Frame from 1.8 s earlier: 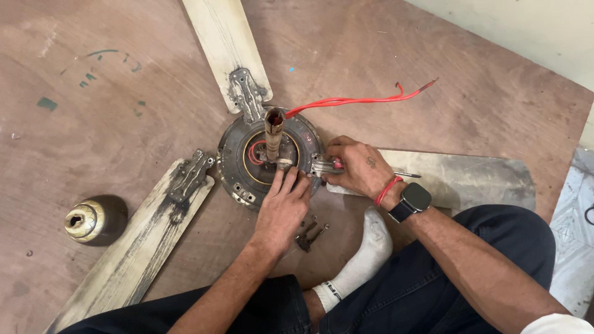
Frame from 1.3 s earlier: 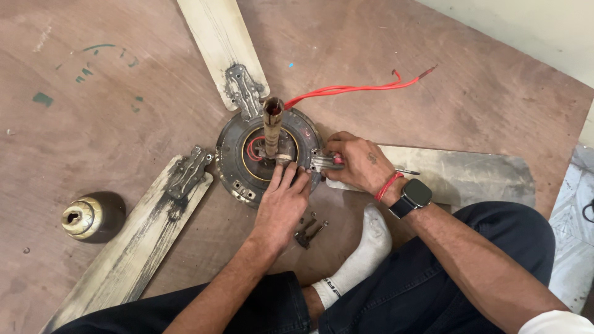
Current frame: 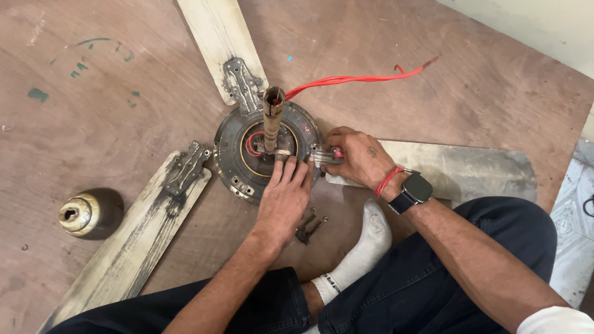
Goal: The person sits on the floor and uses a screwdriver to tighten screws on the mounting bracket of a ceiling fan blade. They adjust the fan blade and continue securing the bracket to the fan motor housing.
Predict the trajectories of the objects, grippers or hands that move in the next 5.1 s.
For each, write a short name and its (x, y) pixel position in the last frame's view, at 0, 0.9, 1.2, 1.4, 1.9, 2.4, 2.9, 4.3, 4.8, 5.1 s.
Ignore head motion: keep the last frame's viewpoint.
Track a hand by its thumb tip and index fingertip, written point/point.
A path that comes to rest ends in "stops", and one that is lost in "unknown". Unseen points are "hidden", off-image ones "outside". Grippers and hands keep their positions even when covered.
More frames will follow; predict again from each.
red-handled screwdriver: (337, 154) (330, 201) (323, 214) (322, 213) (339, 170) (334, 152) (333, 150) stops
right hand: (327, 170)/(325, 152) (336, 207)/(325, 204) (328, 216)/(319, 211) (326, 215)/(321, 211) (339, 185)/(334, 175) (326, 153)/(312, 145) (324, 152)/(315, 145) (316, 155)/(321, 144) (324, 152)/(320, 144) (321, 153)/(317, 143)

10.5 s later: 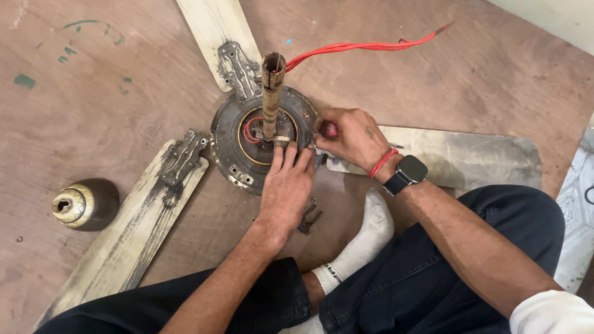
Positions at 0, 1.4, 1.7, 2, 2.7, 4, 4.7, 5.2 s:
right hand: (321, 139)/(321, 130) (326, 155)/(328, 134) (327, 155)/(328, 136) (326, 154)/(329, 134) (325, 155)/(328, 135) (326, 154)/(325, 132) (325, 153)/(326, 134) (329, 137)/(320, 127)

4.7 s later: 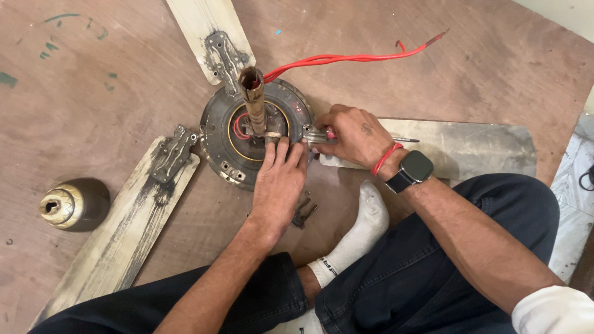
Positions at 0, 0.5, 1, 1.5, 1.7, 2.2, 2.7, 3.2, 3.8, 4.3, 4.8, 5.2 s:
red-handled screwdriver: (329, 134) (330, 128) (325, 129) (324, 132) (324, 133) (323, 132) (324, 129) (353, 91) (341, 91) (328, 94) (320, 100) (320, 99)
right hand: (318, 148)/(318, 127) (321, 131)/(312, 120) (321, 131)/(310, 123) (322, 128)/(309, 124) (321, 129)/(308, 125) (313, 134)/(311, 125) (305, 136)/(317, 128) (347, 104)/(336, 76) (330, 102)/(333, 66) (326, 102)/(334, 66) (323, 106)/(323, 79) (322, 105)/(323, 78)

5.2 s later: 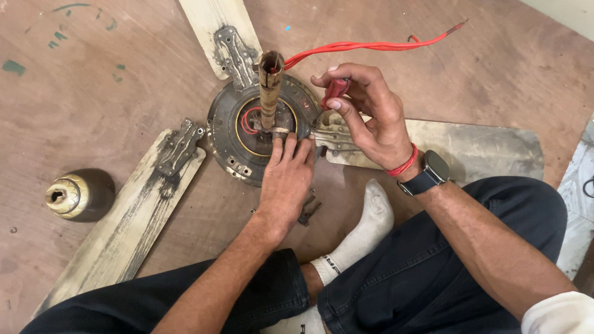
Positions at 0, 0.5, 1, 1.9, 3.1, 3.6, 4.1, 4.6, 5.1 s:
red-handled screwdriver: (332, 95) (332, 95) (335, 92) (331, 101) (342, 85) (342, 93) (341, 104) stops
right hand: (333, 101)/(336, 74) (335, 101)/(337, 72) (336, 97)/(339, 67) (327, 109)/(330, 80) (342, 84)/(360, 50) (344, 93)/(363, 71) (345, 107)/(365, 83) (346, 103)/(368, 81) (344, 108)/(367, 87)

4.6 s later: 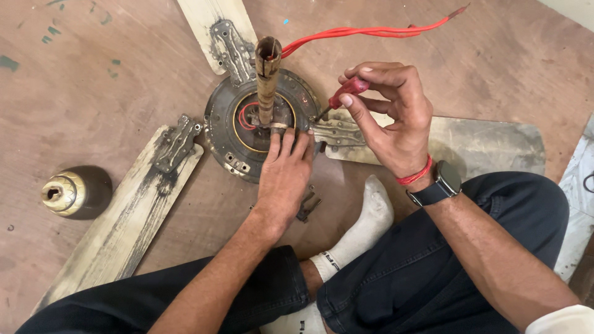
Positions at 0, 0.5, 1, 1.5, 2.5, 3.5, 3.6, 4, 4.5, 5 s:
right hand: (345, 97)/(367, 74) (343, 102)/(366, 80) (336, 110)/(357, 93) (338, 114)/(358, 99) (346, 106)/(363, 87) (347, 103)/(366, 83) (348, 103)/(367, 83) (344, 104)/(364, 86) (348, 101)/(366, 82) (347, 101)/(366, 81)

